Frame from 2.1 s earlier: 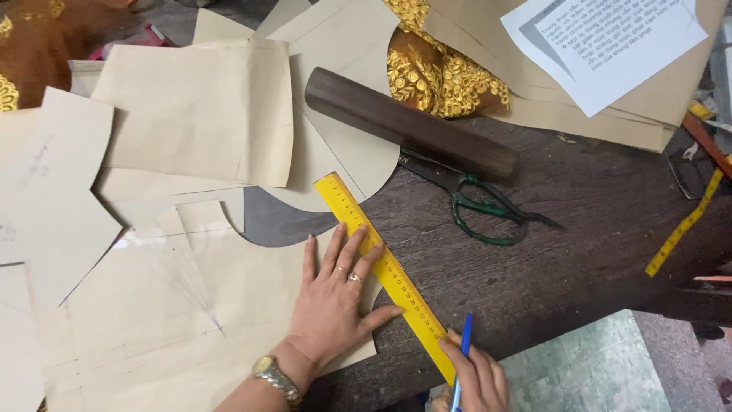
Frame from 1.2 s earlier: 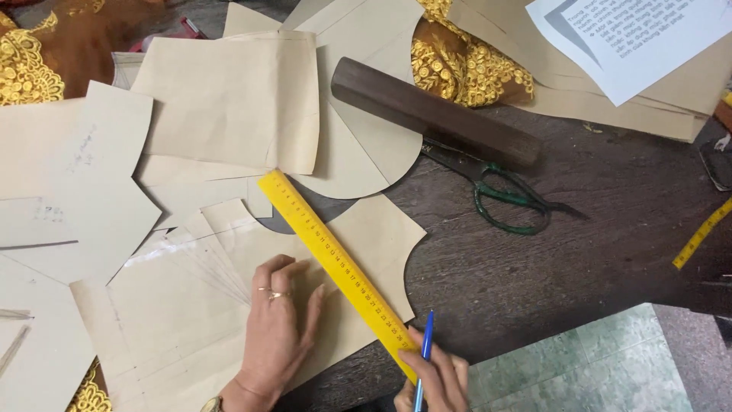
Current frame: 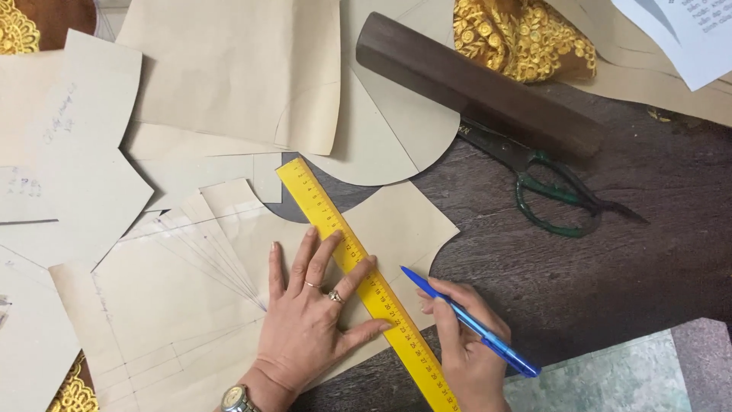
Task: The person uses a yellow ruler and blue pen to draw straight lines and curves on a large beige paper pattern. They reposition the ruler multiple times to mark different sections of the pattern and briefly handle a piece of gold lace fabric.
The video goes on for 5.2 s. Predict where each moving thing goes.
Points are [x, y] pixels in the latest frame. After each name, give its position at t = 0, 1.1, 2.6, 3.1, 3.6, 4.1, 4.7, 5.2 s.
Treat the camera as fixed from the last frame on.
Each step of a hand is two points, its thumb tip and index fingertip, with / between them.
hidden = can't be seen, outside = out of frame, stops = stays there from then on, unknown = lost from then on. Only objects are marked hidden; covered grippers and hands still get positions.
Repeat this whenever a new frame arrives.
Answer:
yellow ruler: [380, 300] [376, 298] [372, 295] [373, 294] [373, 295] [373, 294] [379, 291] [332, 347]
blue pen: [469, 320] [463, 314] [458, 317] [457, 316] [458, 317] [457, 317] [474, 363] [471, 344]
left hand: [389, 327]/[372, 259] [389, 328]/[371, 257] [388, 327]/[371, 258] [388, 326]/[371, 258] [388, 327]/[371, 258] [388, 326]/[370, 257] [394, 331]/[374, 260] [347, 365]/[350, 321]
right hand: [437, 300]/[431, 278] [428, 296]/[425, 279] [417, 300]/[413, 289] [415, 300]/[412, 290] [416, 300]/[413, 288] [417, 299]/[413, 290] [452, 388]/[444, 371] [449, 347]/[435, 329]

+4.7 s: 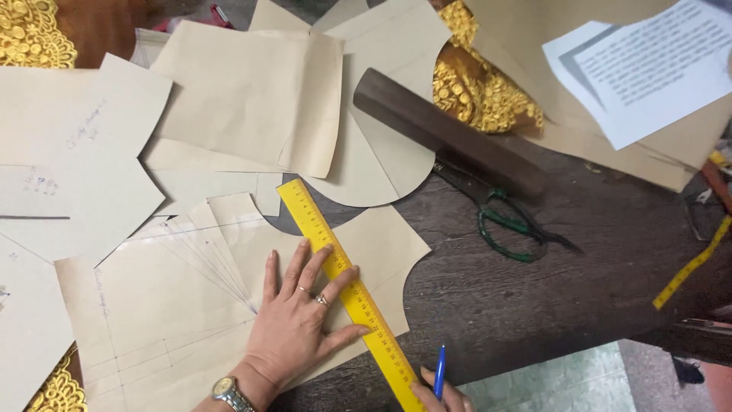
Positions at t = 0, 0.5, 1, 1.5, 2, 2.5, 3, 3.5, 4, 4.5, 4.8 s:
yellow ruler: [357, 302] [313, 345] [278, 365] [283, 357] [286, 360] [287, 366] stops
blue pen: [439, 375] [435, 346] [459, 268] [466, 266] [470, 266] stops
left hand: [369, 333]/[356, 269] [325, 362]/[331, 320] [323, 353]/[309, 318] [356, 330]/[360, 307] [367, 323]/[357, 310] [366, 327]/[359, 309] [362, 331]/[359, 308] [359, 329]/[359, 306] [354, 333]/[361, 307] stops
right hand: [418, 400]/[411, 383] [416, 350]/[405, 331] [427, 287]/[431, 253] [433, 284]/[440, 250] [437, 284]/[442, 249] [438, 287]/[443, 250] [439, 283]/[444, 248] stops

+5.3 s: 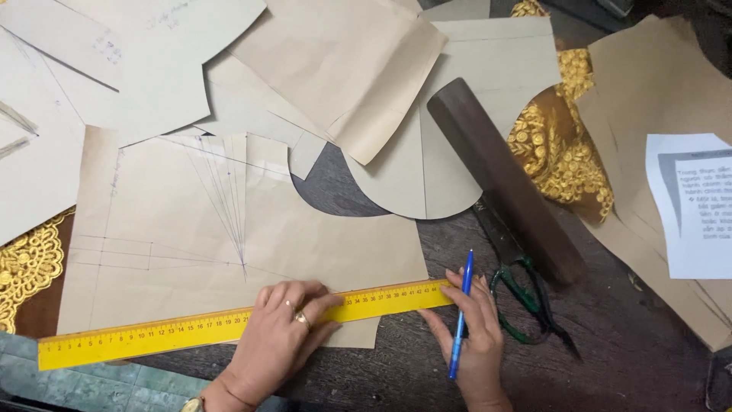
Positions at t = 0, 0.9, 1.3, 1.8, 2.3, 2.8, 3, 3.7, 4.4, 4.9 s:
yellow ruler: [247, 324] [340, 99] [359, 65] [340, 60] [135, 199] [153, 396] [155, 385] [157, 379] [232, 367] [236, 349]
blue pen: [461, 315] [486, 288] [468, 268] [475, 263] [406, 309] [333, 286] [312, 304] [333, 256] [361, 229] [352, 240]
large beige bodice pattern with taped dart: [231, 252] [246, 248] [274, 259] [233, 258] [148, 236] [168, 264] [170, 256] [182, 222] [212, 157] [212, 157]
left hand: [338, 321]/[339, 296] [65, 220]/[34, 214] [123, 217]/[104, 225] [55, 194]/[55, 195] [78, 163]/[115, 160] [193, 367]/[147, 372] [195, 359]/[167, 371] [182, 357]/[172, 348] [242, 344]/[234, 319] [244, 325]/[238, 300]
right hand: [423, 315]/[442, 288] [441, 276]/[469, 261] [427, 254]/[454, 243] [434, 254]/[456, 235] [369, 322]/[365, 286] [307, 303]/[298, 284] [289, 325]/[280, 303] [302, 275]/[294, 254] [333, 249]/[329, 222] [344, 258]/[326, 233]

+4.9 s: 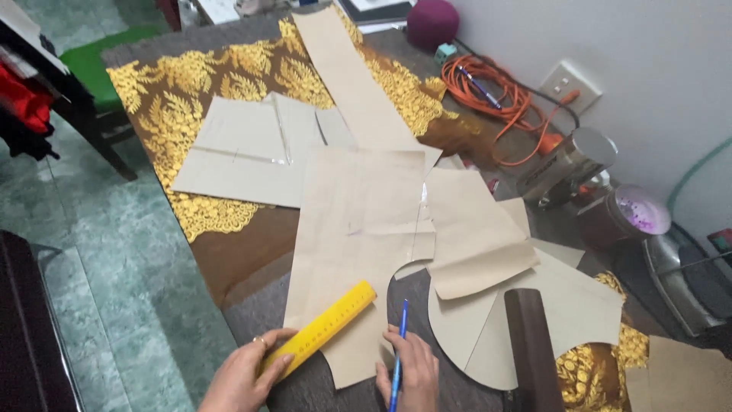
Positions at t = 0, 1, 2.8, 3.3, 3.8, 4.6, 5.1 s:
yellow ruler: [269, 368] [303, 349] hidden hidden [356, 347] [299, 339] [302, 331]
blue pen: [398, 356] [435, 363] hidden hidden [355, 325] [387, 339] [390, 338]
larger folded gold lace piece: [592, 378] [592, 378] [592, 378] [592, 378] [632, 406] [596, 385] hidden
large brown paper pattern: [686, 378] [686, 378] outside outside outside stops
left hand: [289, 354]/[295, 335] [316, 354]/[321, 322] unknown
right hand: [381, 366]/[385, 335] [416, 360]/[424, 339] outside outside [647, 400]/[682, 395] [604, 372]/[639, 363] unknown

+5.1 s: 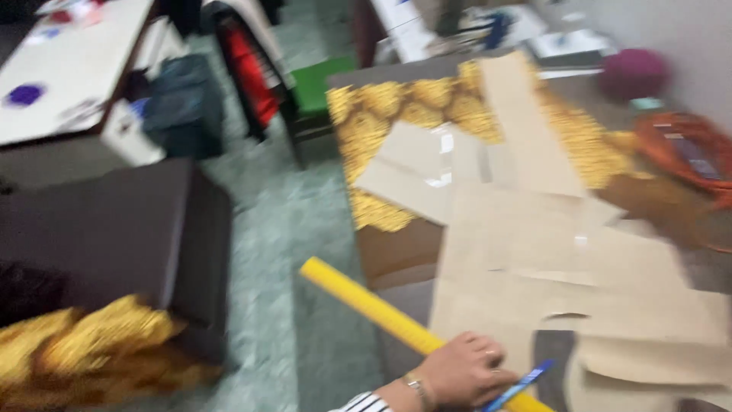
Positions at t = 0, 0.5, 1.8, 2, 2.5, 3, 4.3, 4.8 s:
yellow ruler: [429, 341] [431, 349] [484, 387] [484, 386] [489, 386] [483, 387] [455, 360] [448, 353]
blue pen: [517, 387] [506, 389] [481, 361] [483, 361] [486, 366] [481, 364] [485, 374] [489, 374]
left hand: [509, 389]/[516, 380] [496, 381]/[498, 378] [462, 359]/[480, 348] [464, 359]/[482, 349] [468, 363]/[489, 353] [463, 360]/[483, 351] [470, 373]/[495, 358] [474, 376]/[498, 359]

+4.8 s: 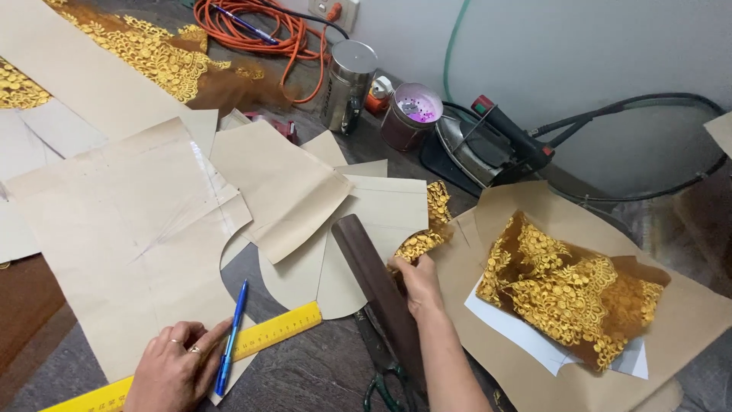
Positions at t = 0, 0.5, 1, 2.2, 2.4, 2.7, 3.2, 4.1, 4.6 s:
yellow ruler: [177, 366] [166, 377] [171, 376] [143, 388] [134, 393] [115, 401] [123, 397] [109, 402] [99, 407]
smaller gold lace piece: [428, 229] [428, 229] [428, 229] [490, 212] [415, 218] [340, 272] [336, 272] [324, 286] [317, 290]
long dark wooden block: [380, 298] [385, 295] [427, 347] [422, 355] stops
right hand: [389, 259]/[398, 252] [375, 313]/[401, 294] [424, 370]/[439, 343] [493, 202]/[488, 207] [385, 262]/[367, 239] [321, 341]/[308, 302] [297, 354]/[306, 302] [331, 256]/[339, 253] [330, 265]/[327, 263]

